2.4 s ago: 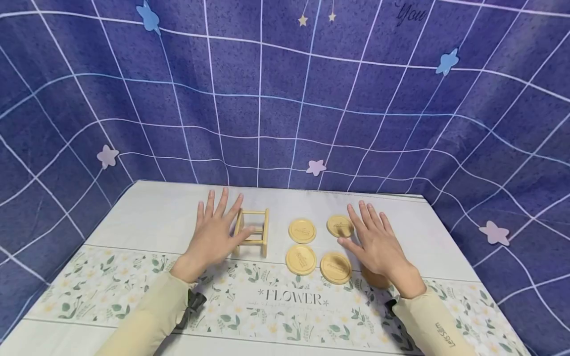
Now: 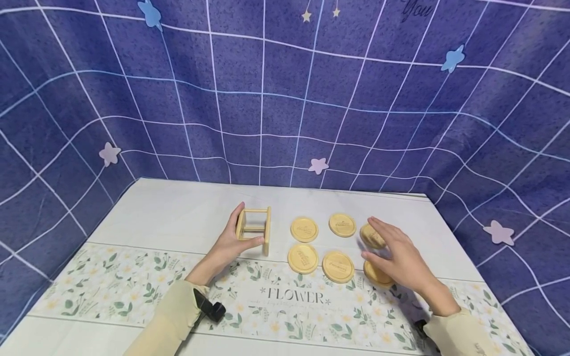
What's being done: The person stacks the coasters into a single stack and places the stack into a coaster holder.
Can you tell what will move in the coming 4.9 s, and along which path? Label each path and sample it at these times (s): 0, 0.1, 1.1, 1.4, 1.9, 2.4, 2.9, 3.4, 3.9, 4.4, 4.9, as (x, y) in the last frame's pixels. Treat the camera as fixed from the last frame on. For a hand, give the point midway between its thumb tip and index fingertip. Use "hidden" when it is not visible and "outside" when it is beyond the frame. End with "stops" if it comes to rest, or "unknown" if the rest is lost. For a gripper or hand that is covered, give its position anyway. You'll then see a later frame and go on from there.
right hand: (359, 236) (361, 238) (363, 258) (363, 263) (364, 268) (365, 271) (366, 271) (366, 272) (366, 272) (364, 267) (360, 262)

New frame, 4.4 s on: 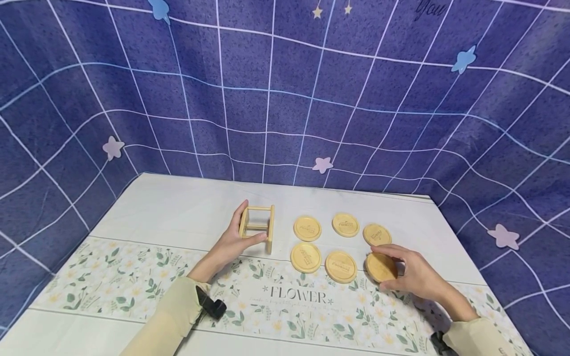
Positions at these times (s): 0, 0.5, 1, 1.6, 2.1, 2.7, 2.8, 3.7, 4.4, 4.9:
round wooden coaster: (381, 267) (377, 264) (372, 261) (363, 259) (355, 259) (348, 260) (347, 260) (343, 262) stops
right hand: (368, 268) (364, 262) (359, 260) (352, 258) (343, 260) (337, 261) (336, 262) (331, 264) stops

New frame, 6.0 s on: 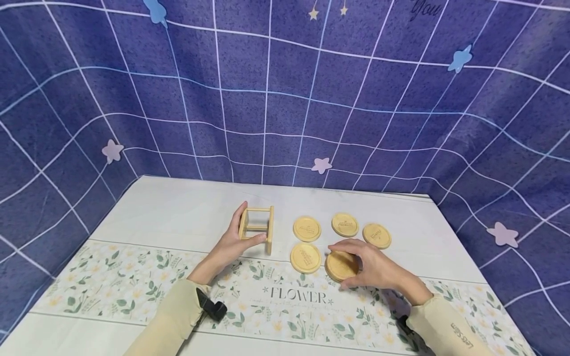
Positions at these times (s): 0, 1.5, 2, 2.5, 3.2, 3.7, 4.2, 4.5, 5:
right hand: (327, 267) (314, 257) (308, 257) (303, 258) (299, 258) (299, 258) (298, 260) stops

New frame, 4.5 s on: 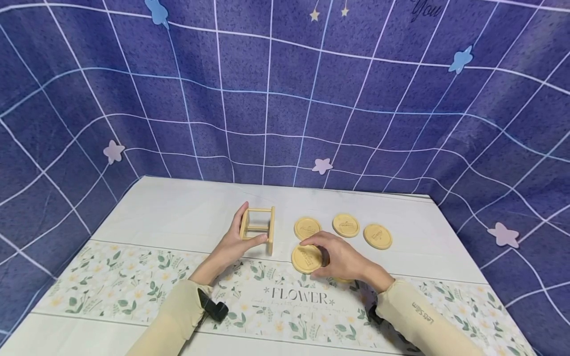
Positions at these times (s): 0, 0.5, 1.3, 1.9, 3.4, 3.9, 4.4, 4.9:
round wooden coaster: (306, 258) (307, 260) (308, 262) (310, 261) (315, 253) (318, 253) (323, 254) (327, 255)
right hand: (299, 260) (299, 263) (298, 265) (298, 261) (305, 254) (307, 254) (311, 255) (315, 257)

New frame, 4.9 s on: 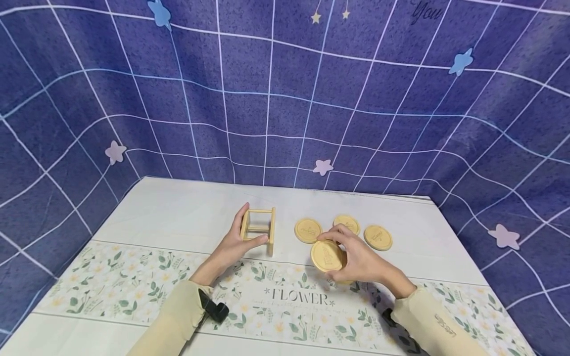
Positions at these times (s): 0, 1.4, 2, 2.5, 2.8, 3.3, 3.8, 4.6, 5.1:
round wooden coaster: (328, 256) (342, 261) (345, 262) stops
right hand: (316, 257) (330, 260) (333, 262) (333, 264) (333, 266) (332, 268) (333, 268) (332, 265) (330, 254)

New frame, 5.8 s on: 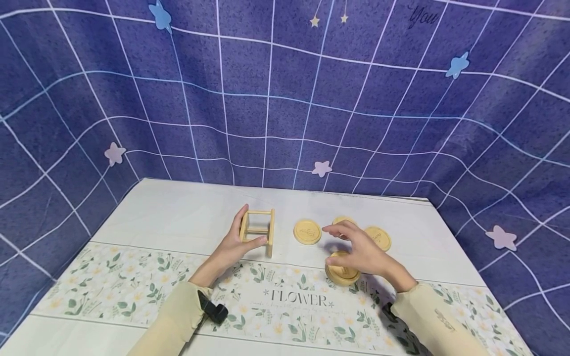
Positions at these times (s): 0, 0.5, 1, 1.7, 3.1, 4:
right hand: (318, 244) (309, 240) (306, 238) (304, 234) stops

